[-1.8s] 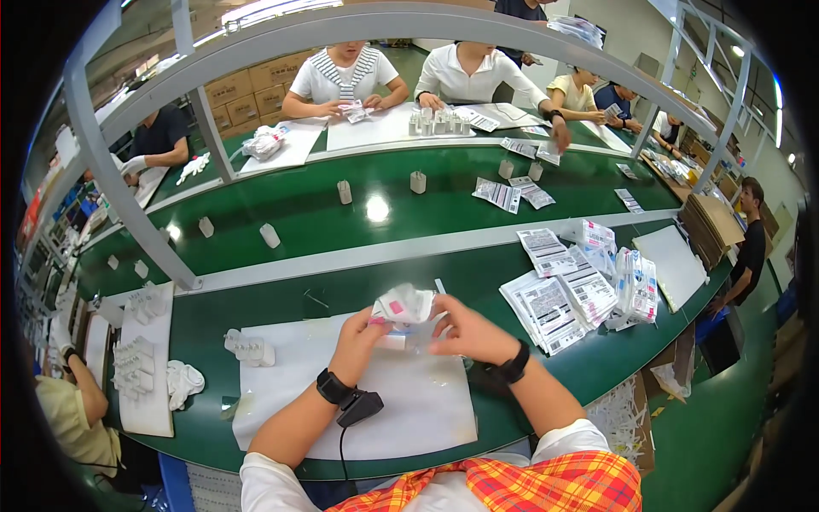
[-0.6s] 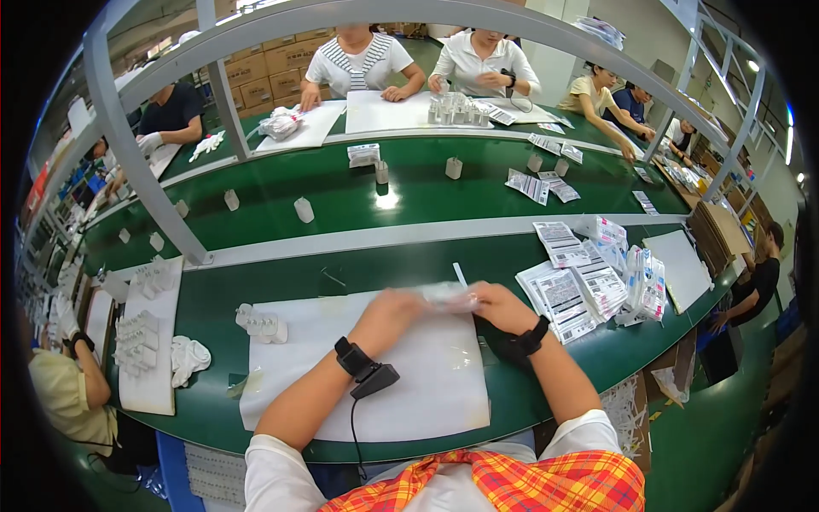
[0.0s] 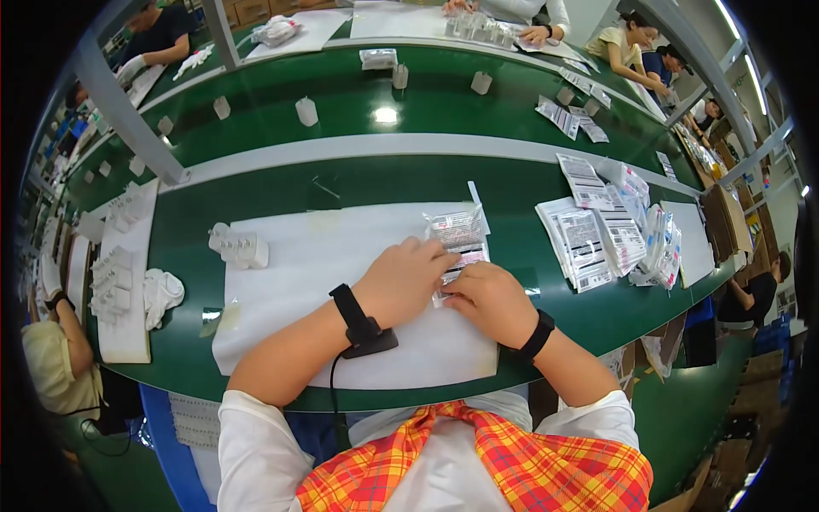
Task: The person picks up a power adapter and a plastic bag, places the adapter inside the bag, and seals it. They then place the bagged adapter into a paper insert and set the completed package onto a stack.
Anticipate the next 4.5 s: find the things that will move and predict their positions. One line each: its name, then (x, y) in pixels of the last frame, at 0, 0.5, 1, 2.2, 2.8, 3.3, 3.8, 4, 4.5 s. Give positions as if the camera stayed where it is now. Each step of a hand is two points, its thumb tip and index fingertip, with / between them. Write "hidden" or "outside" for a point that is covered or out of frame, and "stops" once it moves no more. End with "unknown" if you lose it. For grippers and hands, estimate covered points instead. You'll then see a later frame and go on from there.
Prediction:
printed plastic bag with adapter inside: (458, 250) (456, 256) (459, 255) (479, 216) (560, 140) stops
printed plastic bag: (581, 246) (581, 246) (581, 246) hidden (573, 245) (428, 245) (430, 253) (442, 252) (438, 251)
white power adapter: (306, 111) (306, 111) (306, 111) (306, 111) (306, 111) (306, 111) (306, 111) (306, 111) (415, 170)
left hand: (432, 283)/(454, 259) (429, 286)/(454, 258) (423, 283)/(448, 259) (420, 273)/(407, 270) (415, 262)/(402, 263) (441, 252)/(444, 223) (438, 282)/(447, 239) (442, 281)/(454, 243) (437, 271)/(445, 231)
right hand: (453, 302)/(450, 290) (451, 303)/(450, 296) (499, 312)/(492, 309) (481, 194)/(479, 192) (583, 267)/(579, 255) (442, 269)/(423, 261) (484, 265)/(467, 250) (393, 118)/(400, 91) (451, 216)/(447, 167)

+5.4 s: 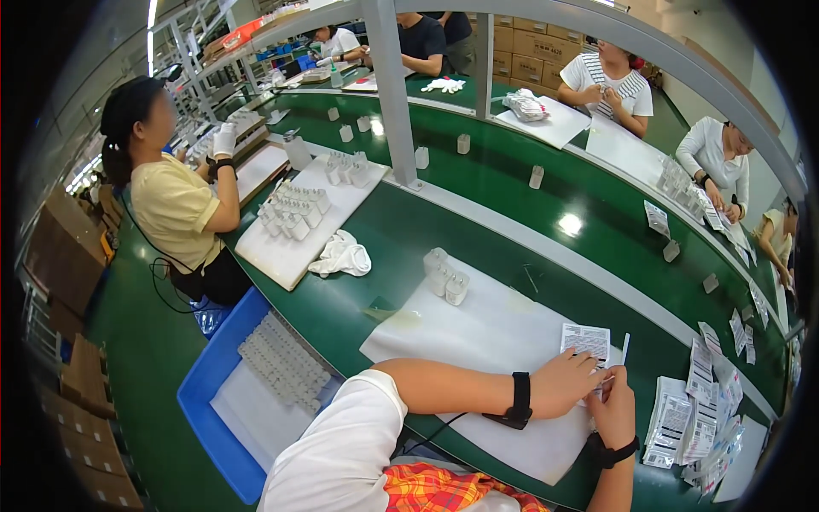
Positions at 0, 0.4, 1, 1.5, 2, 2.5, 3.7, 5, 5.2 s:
printed plastic bag: (585, 357) (600, 363) (594, 362) (634, 372) (620, 374) (633, 358) (605, 371) (621, 371) (664, 265)
left hand: (578, 394)/(601, 369) (581, 374)/(602, 345) (574, 367)/(593, 343) (602, 382)/(618, 355) (605, 381)/(603, 370) (607, 351)/(612, 351) (576, 390)/(587, 385) (567, 390)/(574, 369) (572, 382)/(578, 364)
right hand: (590, 396)/(604, 380) (590, 397)/(595, 385) (588, 398)/(591, 382) (641, 390)/(650, 365) (634, 383)/(633, 371) (642, 377)/(632, 371) (580, 403)/(581, 400) (633, 352)/(626, 351) (683, 283)/(675, 282)

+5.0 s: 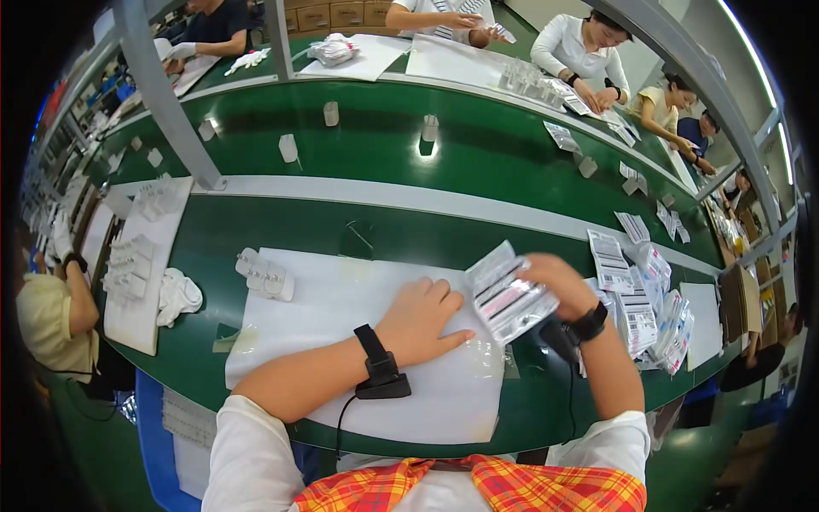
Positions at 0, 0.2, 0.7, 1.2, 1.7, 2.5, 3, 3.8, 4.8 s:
printed plastic bag: (509, 294) (521, 163) (587, 169) stops
printed plastic bag: hidden hidden (589, 321) (464, 326) (456, 320) (462, 316) (435, 291) (462, 305) (482, 305)
white power adapter: (288, 148) (288, 148) (288, 148) (288, 148) (288, 148) (288, 148) (345, 152) (464, 347) (462, 338)
left hand: (457, 336)/(454, 312) (458, 325)/(456, 304) (450, 318)/(450, 298) (442, 279)/(445, 262) (450, 293)/(461, 288) (468, 329)/(478, 301) (479, 321)/(482, 301) (463, 313)/(469, 277) (472, 307)/(474, 293)
right hand: (516, 270)/(508, 269) (551, 176)/(542, 177) (595, 345)/(595, 327) (471, 310)/(456, 278) (464, 332)/(459, 314) (403, 209)/(394, 196) (346, 152)/(357, 138) (480, 345)/(486, 309) (495, 310)/(489, 310)

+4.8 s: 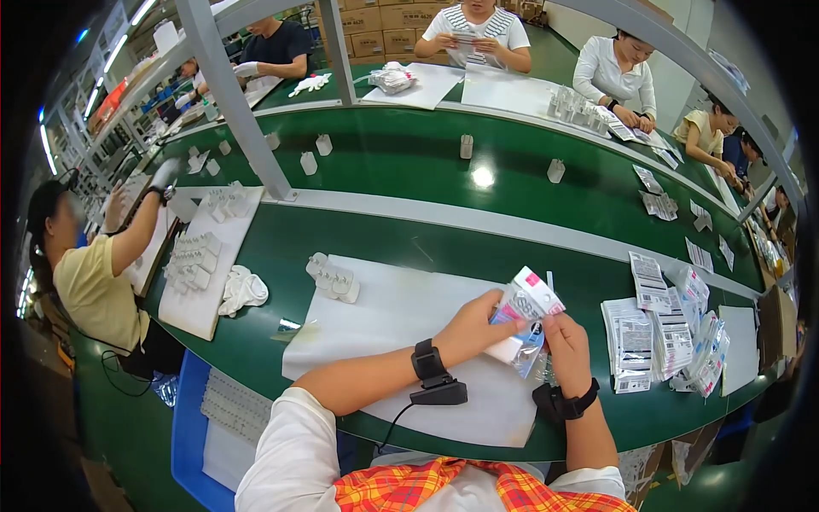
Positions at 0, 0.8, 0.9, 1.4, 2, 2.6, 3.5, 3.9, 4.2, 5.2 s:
printed plastic bag: (526, 316) (523, 344) (527, 341) (533, 346) (547, 347) (551, 333) (602, 213) stops
printed plastic bag: (631, 346) (631, 346) (631, 346) (631, 346) (631, 346) (631, 346) (634, 349) (523, 329) (503, 324) (496, 319)
white power adapter: (466, 146) (466, 146) (466, 146) (466, 146) (466, 146) (466, 146) (466, 146) (466, 146) (466, 146) (551, 215)
left hand: (517, 322)/(520, 310) (503, 357)/(516, 355) (507, 363)/(518, 359) (510, 367)/(525, 356) (508, 368)/(521, 351) (504, 348)/(497, 339) (500, 335)/(494, 331) (504, 320)/(511, 300) (503, 351)/(516, 320) (496, 347)/(515, 327)
right hand: (537, 327)/(532, 327) (546, 377)/(536, 368) (522, 386)/(514, 377) (518, 385)/(515, 379) (659, 491)/(668, 492) (551, 311)/(544, 310) (630, 365)/(630, 356) (511, 338)/(501, 328) (516, 417)/(494, 380) (543, 229)/(545, 202)

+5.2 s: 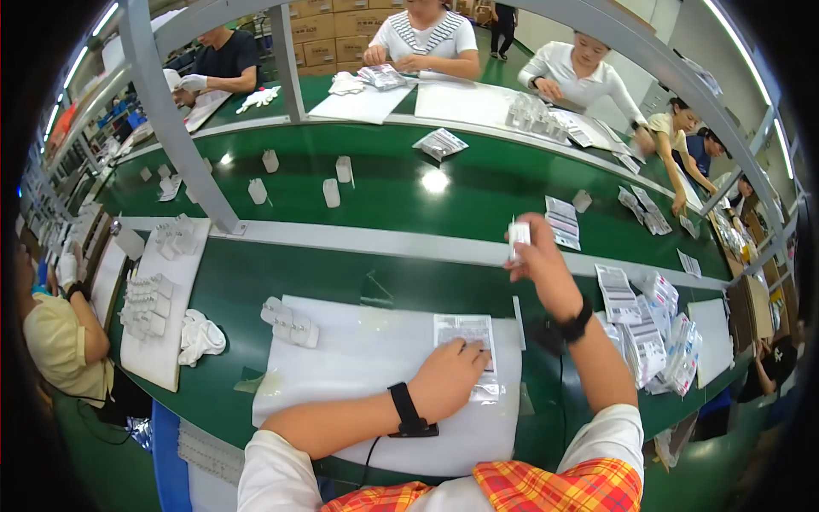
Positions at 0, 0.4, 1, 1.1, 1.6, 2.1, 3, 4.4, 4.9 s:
printed plastic bag: (466, 355) (461, 345) (495, 331) (483, 321) (496, 317) (487, 337) (483, 341) (568, 237) (568, 237)
white power adapter: (518, 239) (480, 397) hidden hidden hidden hidden hidden hidden hidden
left hand: (467, 377)/(485, 356) (467, 363)/(482, 333) (476, 353)/(485, 321) (474, 345)/(480, 322) (469, 340)/(477, 330) (460, 365)/(472, 357) (465, 372)/(478, 356) (446, 346)/(457, 323) (423, 330)/(432, 309)
right hand: (510, 255)/(511, 224) (489, 391)/(494, 353) (529, 338)/(523, 329) (532, 344)/(522, 336) (524, 343)/(516, 338) (477, 383)/(475, 377) (653, 406)/(651, 407) (563, 505)/(553, 504) (486, 477)/(474, 481)

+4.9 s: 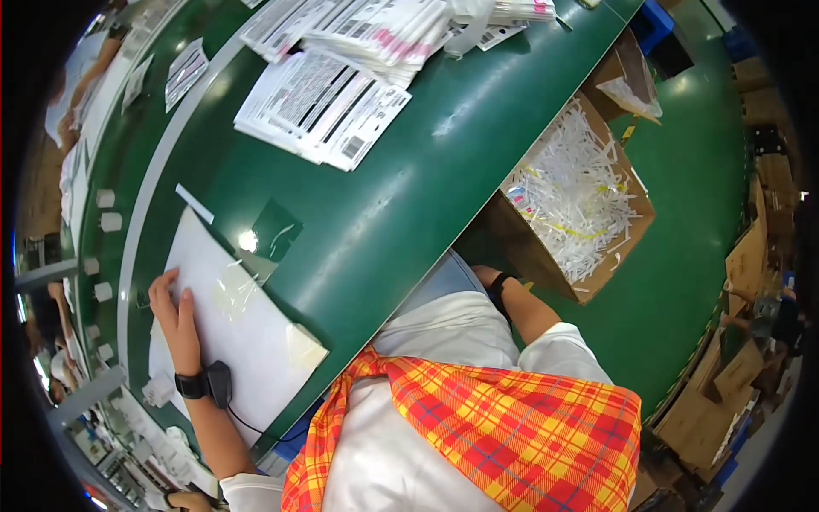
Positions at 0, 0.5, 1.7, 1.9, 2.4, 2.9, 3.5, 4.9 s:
printed plastic bag: (330, 109) (330, 109) (210, 259) (223, 238) (246, 218) (225, 232) (224, 210) (221, 216)
white power adapter: (111, 221) (111, 221) (111, 221) (111, 221) (153, 146) (207, 244) hidden hidden
left hand: (183, 295)/(174, 272) (193, 307)/(181, 285) (176, 245)/(182, 228) (210, 260)/(208, 235) (235, 260)/(223, 231) (218, 252)/(208, 224) (199, 259)/(178, 226) (216, 269)/(216, 257)
right hand: (458, 272)/(456, 282) (552, 342)/(554, 350) (224, 276)/(212, 273) (287, 302)/(245, 298) (128, 165)/(132, 140) (218, 265)/(184, 234) (201, 230)/(189, 211) (231, 277)/(223, 275)

